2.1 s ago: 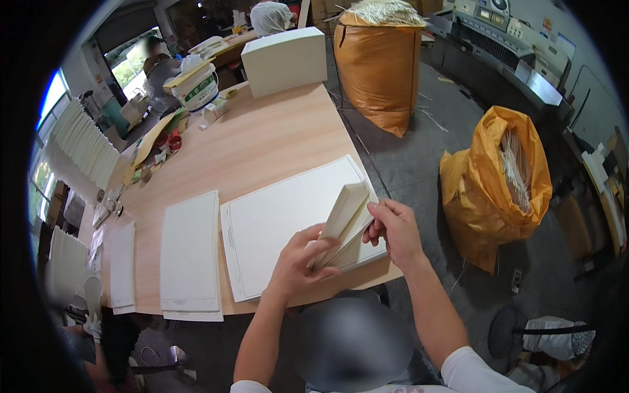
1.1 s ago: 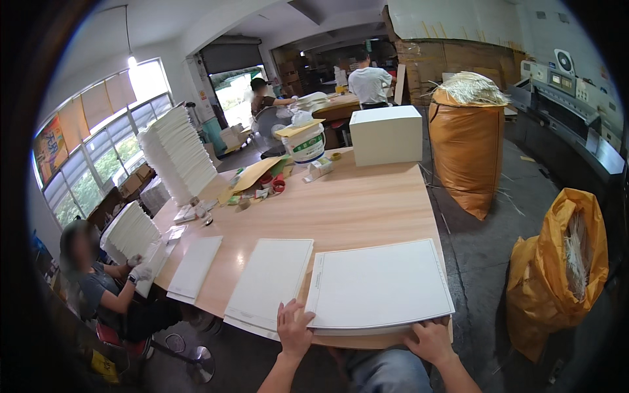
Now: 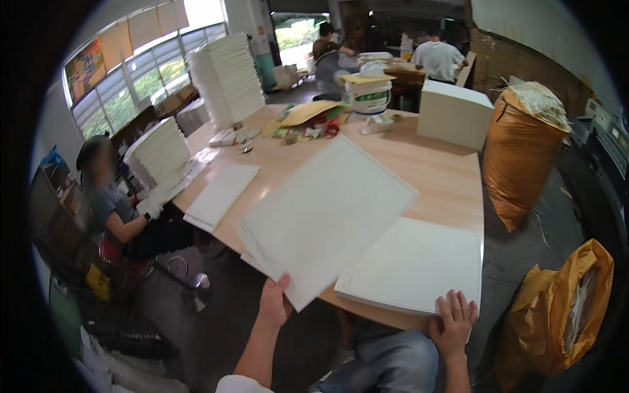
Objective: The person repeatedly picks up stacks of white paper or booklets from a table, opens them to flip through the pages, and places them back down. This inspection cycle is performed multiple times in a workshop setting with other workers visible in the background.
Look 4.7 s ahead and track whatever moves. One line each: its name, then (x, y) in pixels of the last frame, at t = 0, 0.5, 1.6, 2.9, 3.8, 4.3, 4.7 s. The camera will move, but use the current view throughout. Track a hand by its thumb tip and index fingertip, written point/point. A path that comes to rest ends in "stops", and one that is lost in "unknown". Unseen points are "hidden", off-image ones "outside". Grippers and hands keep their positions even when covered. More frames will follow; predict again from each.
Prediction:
batch of white printed sheets: (326, 218) (303, 232) stops
batch of white printed sheets: hidden hidden (415, 261) (448, 273) stops
left hand: (288, 275)/(292, 261) (285, 268)/(290, 264) (429, 285)/(441, 270) (428, 306)/(440, 285) (427, 298)/(440, 282) (425, 303)/(437, 281) (424, 303)/(437, 282)
right hand: (435, 321)/(441, 301) (442, 322)/(447, 301) (475, 308)/(482, 321) (484, 274)/(476, 292) (480, 274)/(474, 290) (489, 291)/(480, 308) (487, 287)/(485, 299)

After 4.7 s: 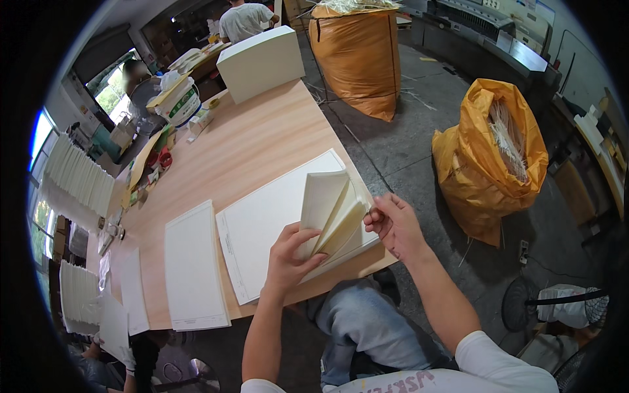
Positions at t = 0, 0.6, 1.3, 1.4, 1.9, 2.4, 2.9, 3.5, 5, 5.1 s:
batch of white printed sheets: (326, 211) (324, 214) (308, 229) (311, 240) (283, 248) (190, 265) stops
batch of white printed sheets: hidden hidden hidden hidden hidden hidden hidden (297, 227) (323, 216) (324, 215)
left hand: (324, 256)/(318, 231) (325, 260)/(318, 233) (265, 310)/(264, 307) (280, 315)/(271, 313) (254, 315)/(255, 301) (199, 310)/(198, 303) (201, 307)/(203, 302) (227, 306)/(228, 300) (321, 253)/(318, 230) (325, 255)/(320, 232)
right hand: (373, 198)/(379, 211) (350, 254)/(351, 243) (341, 269)/(341, 254) (341, 268)/(339, 252) (347, 261)/(341, 245) (352, 259)/(340, 240) (352, 260)/(340, 240) (392, 225)/(397, 225) (349, 198)/(357, 214) (349, 196)/(356, 214)

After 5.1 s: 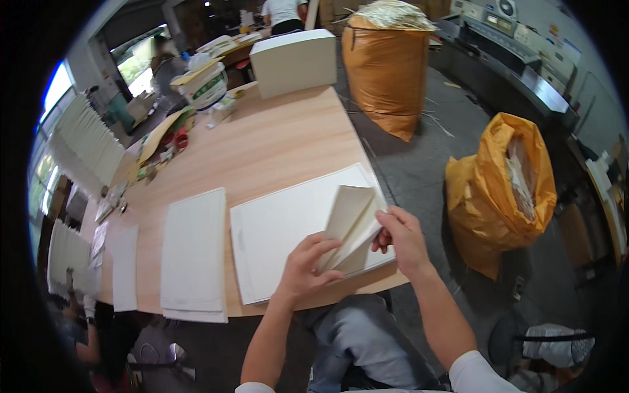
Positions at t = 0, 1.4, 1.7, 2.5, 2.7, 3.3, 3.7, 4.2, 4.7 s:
batch of white printed sheets: (344, 226) (353, 223) (308, 229) (310, 253) (321, 250) (270, 260) (165, 256) (185, 262) (181, 266)
left hand: (341, 266)/(340, 243) (347, 268)/(346, 240) (358, 273)/(363, 253) (286, 316)/(287, 309) (280, 318)/(269, 309) (250, 308)/(252, 293) (190, 309)/(187, 299) (199, 306)/(201, 298) (203, 286)/(197, 291)
right hand: (378, 213)/(381, 231) (391, 211)/(393, 229) (371, 274)/(369, 256) (366, 271)/(364, 254) (364, 274)/(363, 257) (365, 270)/(364, 249) (365, 271)/(363, 247) (364, 273)/(363, 249) (412, 243)/(408, 235)

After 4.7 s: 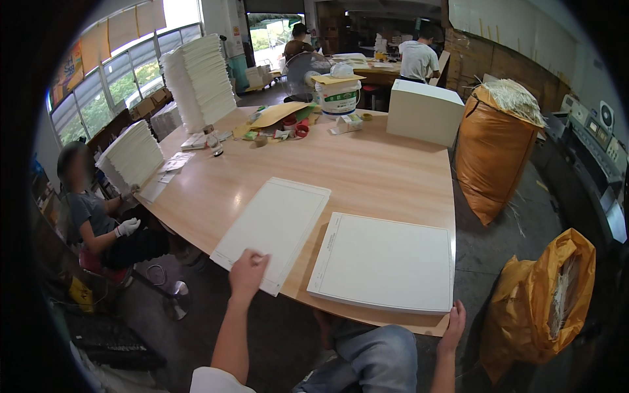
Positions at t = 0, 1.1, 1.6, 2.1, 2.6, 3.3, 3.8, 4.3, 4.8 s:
thick stack of white printed sheets: (383, 263) (383, 263) (383, 263) (384, 263) (397, 269) (399, 267) (383, 263) (386, 257) (386, 257)
batch of white printed sheets: (272, 232) (195, 191) (195, 191) hidden hidden hidden hidden hidden hidden
thin pile of white printed sheets: (270, 238) (196, 193) stops
left hand: (268, 258)/(258, 258) (258, 221)/(252, 222) (294, 273)/(290, 262) (319, 290)/(311, 271) (328, 295)/(321, 280) (333, 297)/(326, 278) (328, 290)/(322, 272) (409, 289)/(409, 287) (403, 290)/(410, 284)
right hand: (457, 308)/(455, 301) (464, 318)/(460, 313) (462, 303)/(464, 293) (446, 302)/(450, 288) (457, 306)/(460, 294) (461, 305)/(455, 320) (450, 301)/(457, 315) (450, 305)/(463, 317) (453, 290)/(457, 304)

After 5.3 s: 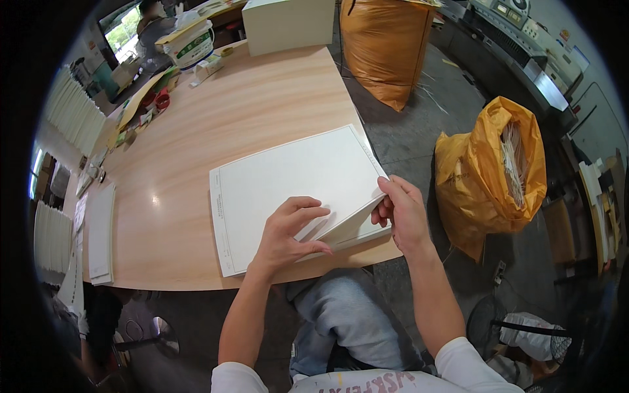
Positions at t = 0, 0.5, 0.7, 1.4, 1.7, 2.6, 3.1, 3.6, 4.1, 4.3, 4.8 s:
batch of white printed sheets: (305, 198) (330, 199) (332, 195) (332, 193) (332, 190) (307, 191) (299, 189) (308, 207) (282, 207) (197, 207) (175, 222)
left hand: (334, 250)/(326, 212) (321, 226)/(318, 198) (329, 235)/(328, 207) (325, 236)/(327, 210) (326, 236)/(326, 210) (334, 241)/(334, 218) (255, 253)/(255, 232) (249, 289)/(238, 283) (242, 282)/(243, 264) (189, 288)/(187, 273) (179, 272)/(181, 266)
right hand: (381, 177)/(388, 201) (374, 176)/(378, 201) (373, 172)/(376, 197) (370, 174)/(375, 197) (372, 172)/(373, 197) (346, 248)/(343, 234) (339, 256)/(344, 241) (337, 258)/(340, 235) (336, 254)/(337, 233) (335, 255)/(334, 228) (340, 255)/(338, 227)

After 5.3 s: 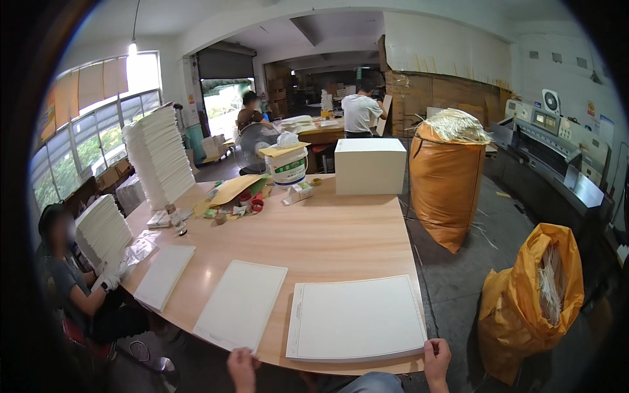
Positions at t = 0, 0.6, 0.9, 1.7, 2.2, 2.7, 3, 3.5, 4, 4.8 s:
batch of white printed sheets: hidden hidden (359, 317) (373, 322) (389, 322) (392, 319) (393, 321) (391, 321) (394, 323) (360, 316)
left hand: (245, 347)/(251, 350) (300, 357)/(290, 340) (374, 338)/(379, 332) (386, 354)/(390, 331) (377, 340)/(387, 321) (382, 350)/(386, 328) (379, 343)/(387, 331) (379, 337)/(386, 323) (381, 353)/(386, 333) (315, 353)/(323, 337)
right hand: (427, 344)/(429, 346) (429, 343)/(431, 347) (429, 344)/(432, 347) (419, 315)/(420, 330) (410, 317)/(416, 330) (418, 311)/(420, 328) (416, 311)/(416, 327) (415, 313)/(416, 328) (419, 313)/(418, 327) (383, 365)/(388, 357)

